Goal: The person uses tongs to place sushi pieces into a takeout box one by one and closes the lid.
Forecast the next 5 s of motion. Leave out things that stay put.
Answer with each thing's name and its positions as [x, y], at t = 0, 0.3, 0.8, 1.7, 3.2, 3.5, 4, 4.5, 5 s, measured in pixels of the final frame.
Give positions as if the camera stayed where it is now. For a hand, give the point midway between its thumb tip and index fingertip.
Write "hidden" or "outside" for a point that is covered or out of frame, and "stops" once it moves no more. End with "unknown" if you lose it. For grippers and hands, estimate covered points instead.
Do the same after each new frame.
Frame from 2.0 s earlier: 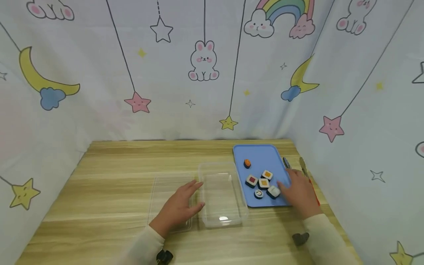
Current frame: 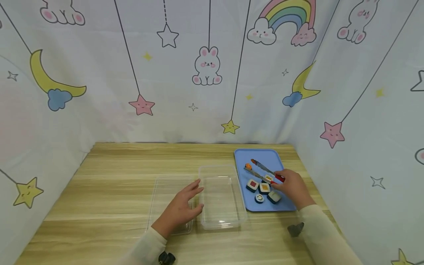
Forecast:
metal tongs with red handles: [268, 174] [265, 175] [265, 173] [226, 182] [282, 183] [287, 185] [292, 188] [288, 187] [286, 184]
small orange roe sushi: [248, 167] [249, 167] [248, 163] [208, 179] [206, 183] stops
right hand: [268, 178] [266, 179] [266, 176] [231, 183] [286, 187] [290, 190] [294, 191] [290, 191] [290, 187]

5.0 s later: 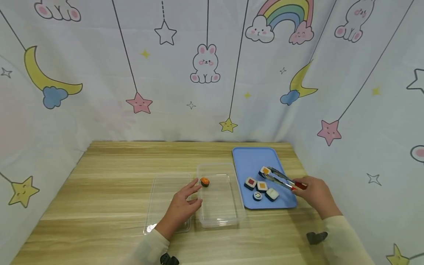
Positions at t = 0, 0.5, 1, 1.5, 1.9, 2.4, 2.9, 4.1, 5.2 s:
metal tongs with red handles: [286, 180] [267, 171] [232, 187] [227, 188] [232, 185] [274, 173] [273, 185] [258, 168] [236, 177]
square sushi with orange center: [265, 172] [243, 162] [208, 188] [205, 192] [208, 194] stops
square sushi with red center: [250, 183] [250, 183] [250, 183] [250, 183] [250, 183] [250, 183] [250, 183] [234, 164] [215, 185]
right hand: [287, 185] [269, 175] [235, 188] [231, 189] [236, 185] [274, 177] [273, 187] [259, 171] [238, 178]

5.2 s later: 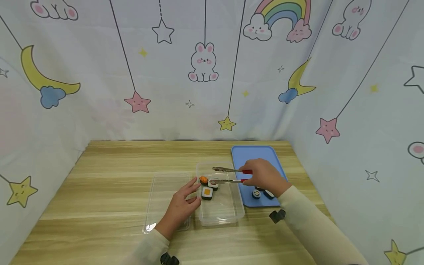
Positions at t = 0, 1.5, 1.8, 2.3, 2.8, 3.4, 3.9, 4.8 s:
metal tongs with red handles: [235, 176] [280, 186] [278, 178] [253, 178] [230, 198] [228, 200] [253, 178] [294, 194]
square sushi with orange center: hidden [260, 183] [256, 174] [228, 177] [209, 203] stops
right hand: [237, 176] [282, 190] [280, 182] [255, 180] [234, 196] [231, 198] [255, 180] [295, 198]

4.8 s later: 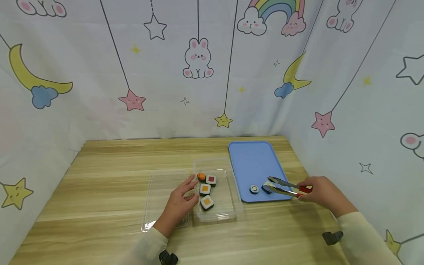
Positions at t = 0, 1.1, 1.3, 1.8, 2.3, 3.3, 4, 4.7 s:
metal tongs with red handles: [290, 188] [267, 176] [252, 179] [235, 187] [235, 187] [275, 194] [277, 194] [261, 174]
square sushi with pale center: [268, 187] [243, 172] [229, 178] [218, 189] [216, 192] stops
small round white sushi: [254, 189] [254, 189] [254, 189] [254, 189] [254, 189] [254, 189] [254, 189] [238, 167]
right hand: [292, 192] [271, 177] [256, 179] [240, 184] [239, 183] [277, 192] [279, 193] [265, 171]

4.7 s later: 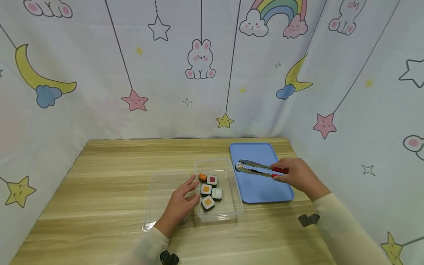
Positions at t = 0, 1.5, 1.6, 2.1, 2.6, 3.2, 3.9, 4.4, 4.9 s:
metal tongs with red handles: [264, 169] [251, 153] [264, 153] [294, 174] [299, 174] stops
small round white sushi: [239, 167] [220, 172] stops
clear plastic lid: [168, 199] [168, 199] [168, 199] [168, 199] [168, 199] [168, 199] [166, 199] [165, 182] [182, 165]
left hand: [197, 188] [196, 188] [196, 188] [199, 185] [169, 178] [156, 185] [153, 184] [145, 168] [159, 156]
right hand: [267, 172] [255, 163] [266, 163] [291, 182] [277, 163] [175, 186] [172, 183] [181, 166] [202, 154]

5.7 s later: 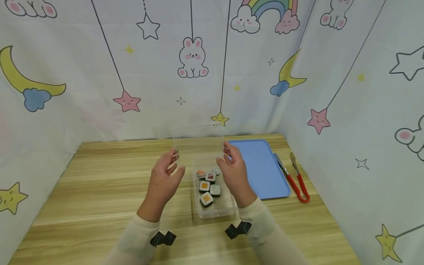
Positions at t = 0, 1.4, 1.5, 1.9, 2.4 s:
clear plastic lid: [200, 153] [215, 166] [214, 172] [213, 181] [214, 184]
left hand: [177, 156] [193, 169] [195, 173] [198, 183] [200, 188]
right hand: [217, 148] [234, 163] [232, 167] [229, 183] [228, 188]

